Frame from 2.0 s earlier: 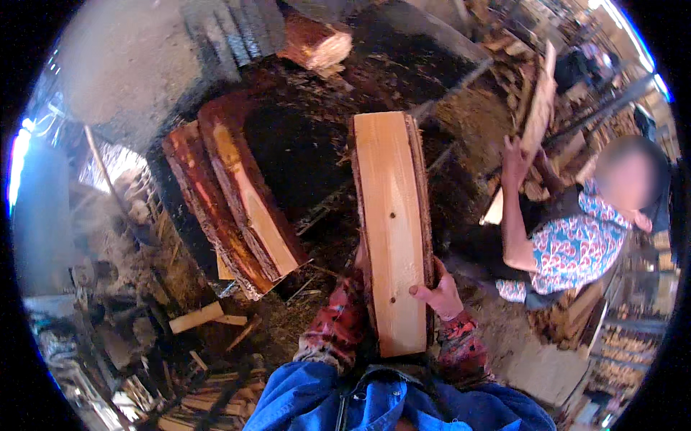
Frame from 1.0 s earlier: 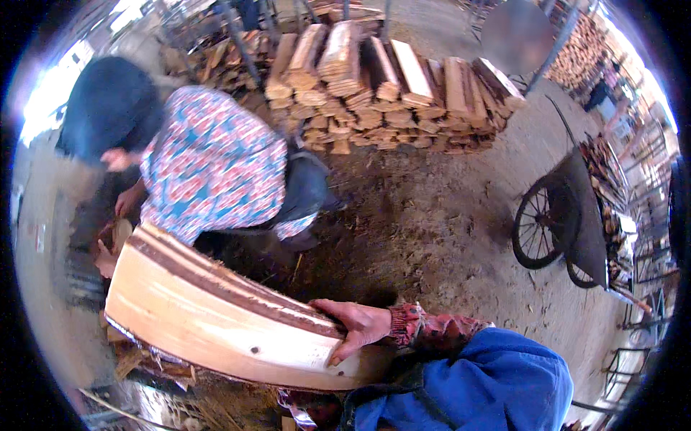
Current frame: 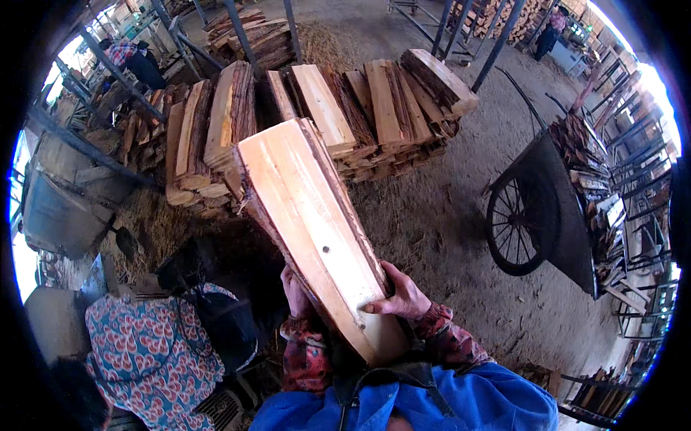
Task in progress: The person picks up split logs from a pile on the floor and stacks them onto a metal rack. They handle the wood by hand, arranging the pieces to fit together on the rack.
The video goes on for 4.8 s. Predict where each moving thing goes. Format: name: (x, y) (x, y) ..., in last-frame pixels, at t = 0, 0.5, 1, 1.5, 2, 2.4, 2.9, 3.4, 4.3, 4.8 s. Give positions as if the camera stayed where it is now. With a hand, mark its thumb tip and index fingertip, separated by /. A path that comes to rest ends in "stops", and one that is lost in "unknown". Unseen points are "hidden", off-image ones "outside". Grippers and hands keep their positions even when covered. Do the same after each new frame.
bundle of pale sawn boards: (318, 237) (349, 114) (417, 77) (410, 81) (408, 84) (408, 84) (403, 85) (406, 92) stops
thin tapered wood offcut: hidden (300, 111) (368, 99) (360, 129) (368, 120) (375, 121) (439, 129) (383, 144) (533, 140) (593, 176)
left hand: (297, 264)/(306, 254) (326, 136)/(332, 133) (366, 76)/(368, 83) (364, 122)/(369, 128) (372, 113)/(375, 121) (384, 114)/(389, 122) (440, 121)/(443, 127) (390, 134)/(396, 141) (476, 161)/(477, 166) (472, 227)/(471, 233)
right hand: (367, 311)/(374, 261) (397, 158)/(396, 139) (431, 104)/(435, 86) (431, 118)/(436, 102) (435, 128)/(452, 128) (437, 127)/(446, 132) (441, 126)/(445, 134) (421, 198)/(414, 210) (547, 179)/(545, 182) (540, 219)/(538, 224)

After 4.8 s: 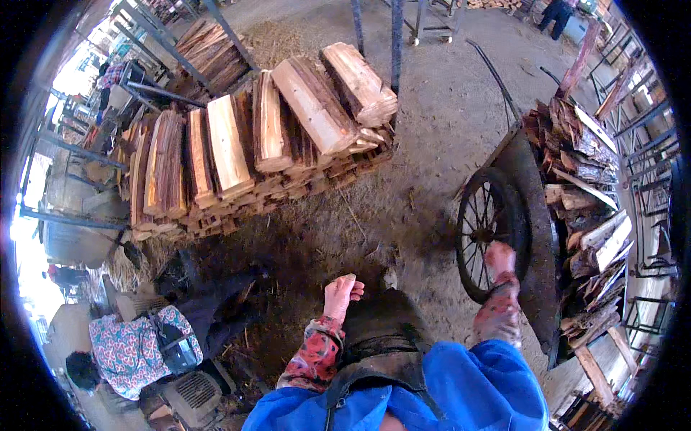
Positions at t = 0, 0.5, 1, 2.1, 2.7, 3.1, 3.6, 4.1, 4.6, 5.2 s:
narrow flat plank: hidden hidden hidden (134, 394) (134, 394) (128, 373) (134, 400) (152, 417) stops
left hand: (353, 275)/(357, 278) (327, 324)/(332, 323) (300, 369)/(304, 365) (294, 420)/(297, 416) (268, 424)/(271, 421) outside/(255, 429) (231, 429)/(233, 426) outside/(201, 429) (155, 424)/(157, 420) (121, 387)/(120, 390)
right hand: (497, 245)/(493, 251) (414, 291)/(415, 294) (359, 311)/(362, 312) (300, 369)/(306, 361) (185, 397)/(177, 389) (147, 360)/(134, 350) (154, 394)/(145, 386) (159, 413)/(153, 407) (109, 361)/(107, 355) (117, 365)/(111, 359)

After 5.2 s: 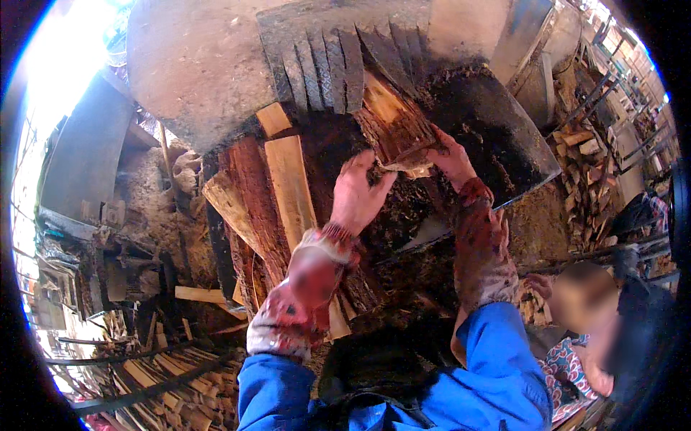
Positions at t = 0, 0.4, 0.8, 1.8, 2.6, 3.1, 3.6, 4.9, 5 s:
sliced log with reddish bark: (394, 124) (392, 128) (401, 139) (407, 162) (414, 196) (411, 217) (414, 301) (400, 422) outside
left hand: (392, 177)/(374, 154) (426, 168)/(400, 130) (414, 177)/(402, 143) (395, 165)/(382, 158) (408, 196)/(388, 199) (405, 225)/(385, 223) (400, 302)/(388, 290) (373, 419)/(374, 409) (387, 426)/(387, 419)
right hand: (424, 150)/(430, 127) (423, 168)/(431, 140) (434, 188)/(442, 155) (453, 190)/(448, 178) (456, 216)/(449, 219) (451, 240)/(441, 240) (394, 235)/(385, 224) (417, 421)/(401, 412) outside/(408, 422)

